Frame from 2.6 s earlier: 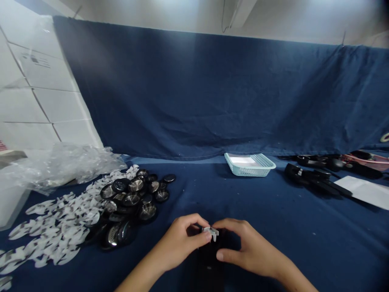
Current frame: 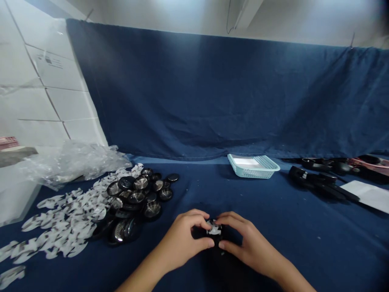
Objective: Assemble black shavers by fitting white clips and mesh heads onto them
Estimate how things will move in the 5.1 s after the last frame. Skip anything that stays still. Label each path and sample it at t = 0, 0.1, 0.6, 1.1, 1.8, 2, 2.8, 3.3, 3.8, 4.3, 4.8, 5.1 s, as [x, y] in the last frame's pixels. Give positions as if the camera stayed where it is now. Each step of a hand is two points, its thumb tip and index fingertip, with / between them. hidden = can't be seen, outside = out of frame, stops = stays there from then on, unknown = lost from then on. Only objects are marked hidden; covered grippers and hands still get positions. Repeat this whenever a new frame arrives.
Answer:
left hand: [212, 245]/[213, 234] [212, 246]/[213, 234] [209, 245]/[212, 229] [209, 246]/[211, 219] [210, 243]/[217, 224] [210, 241]/[218, 227] [209, 243]/[220, 223] [208, 243]/[219, 226] [208, 245]/[212, 210] [208, 243]/[211, 208] [209, 244]/[210, 205] [209, 242]/[210, 205]
right hand: [223, 246]/[215, 229] [222, 245]/[215, 229] [221, 242]/[214, 231] [223, 243]/[214, 223] [223, 242]/[216, 220] [223, 242]/[215, 220] [223, 240]/[219, 211] [221, 241]/[213, 218] [222, 241]/[214, 223] [219, 243]/[209, 229] [227, 220]/[219, 227] [217, 228]/[209, 225]

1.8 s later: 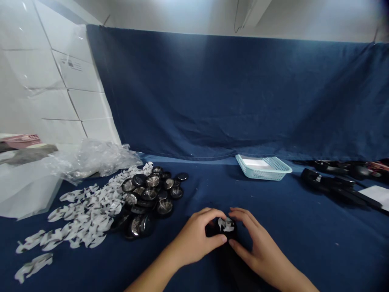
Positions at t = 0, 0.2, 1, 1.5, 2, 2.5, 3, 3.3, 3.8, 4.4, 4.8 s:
left hand: [224, 240]/[231, 222] [225, 239]/[232, 226] [223, 241]/[234, 222] [222, 241]/[233, 225] [222, 243]/[225, 209] [222, 241]/[224, 207] [223, 242]/[223, 204] [223, 240]/[223, 203] [223, 238]/[224, 204] [222, 239]/[224, 206] [224, 241]/[225, 206]
right hand: [237, 241]/[229, 219] [237, 240]/[228, 219] [236, 239]/[231, 210] [235, 240]/[226, 217] [235, 239]/[227, 222] [233, 241]/[223, 228] [241, 219]/[232, 226] [232, 227]/[222, 224] [236, 218]/[228, 220] [231, 229]/[221, 223] [233, 226]/[222, 218]

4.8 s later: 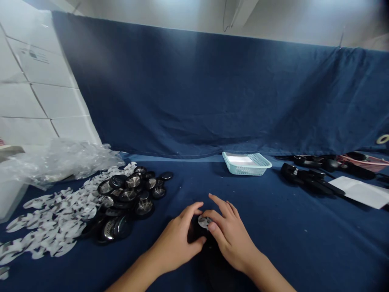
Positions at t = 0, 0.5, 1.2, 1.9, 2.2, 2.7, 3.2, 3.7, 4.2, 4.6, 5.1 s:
right hand: [208, 224]/[199, 216] [213, 225]/[204, 227] [217, 219]/[207, 225] [220, 215]/[209, 222] [208, 230]/[200, 225] [219, 216]/[210, 225] [209, 227]/[202, 220] [213, 224]/[203, 227] [217, 217]/[208, 222] [211, 227]/[201, 228] [221, 213]/[211, 225]

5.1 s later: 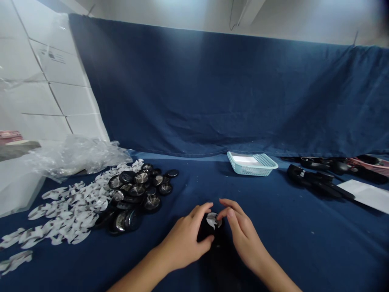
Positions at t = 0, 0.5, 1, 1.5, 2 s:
right hand: [228, 210]/[218, 221] [218, 220]/[210, 218] [221, 218]/[210, 224] [228, 211]/[218, 221] [219, 220]/[209, 222]

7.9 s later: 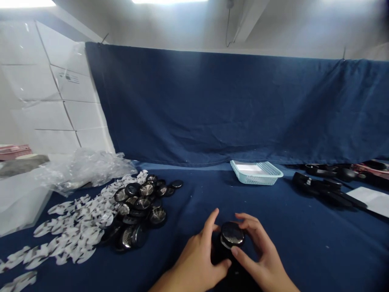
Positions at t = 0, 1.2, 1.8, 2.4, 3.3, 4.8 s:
black shaver body: [232, 264] [232, 259] [241, 259] [248, 243] [239, 248] [243, 246]
round black mesh head: [232, 234] [232, 239] [230, 229] [231, 237] [219, 245] [225, 240]
left hand: [224, 266]/[217, 211] [226, 262]/[235, 230] [223, 251]/[229, 220] [227, 254]/[231, 221] [219, 224]/[229, 253] [231, 247]/[226, 221]
right hand: [236, 249]/[241, 232] [235, 263]/[229, 220] [241, 225]/[218, 231] [243, 244]/[240, 218] [239, 260]/[238, 231] [240, 257]/[243, 224]

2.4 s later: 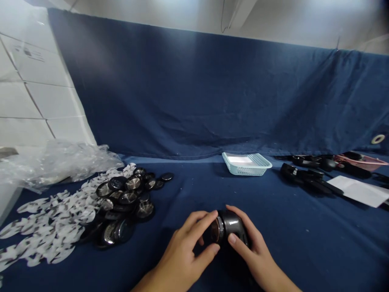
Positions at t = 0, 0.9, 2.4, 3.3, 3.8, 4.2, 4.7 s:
black shaver body: [234, 234] [225, 239] [229, 237] [229, 238] [237, 241] [235, 243] [234, 240]
round black mesh head: [218, 229] [205, 237] [211, 232] [212, 233] [219, 235] [216, 236] [212, 229]
left hand: [213, 246]/[217, 214] [206, 217]/[215, 245] [216, 239]/[213, 213] [223, 252]/[215, 218] [216, 259]/[231, 245] [222, 263]/[217, 223] [218, 246]/[207, 214]
right hand: [229, 235]/[227, 209] [225, 250]/[225, 223] [226, 248]/[230, 216] [228, 251]/[231, 220] [232, 242]/[226, 219] [226, 239]/[224, 219] [226, 233]/[225, 217]

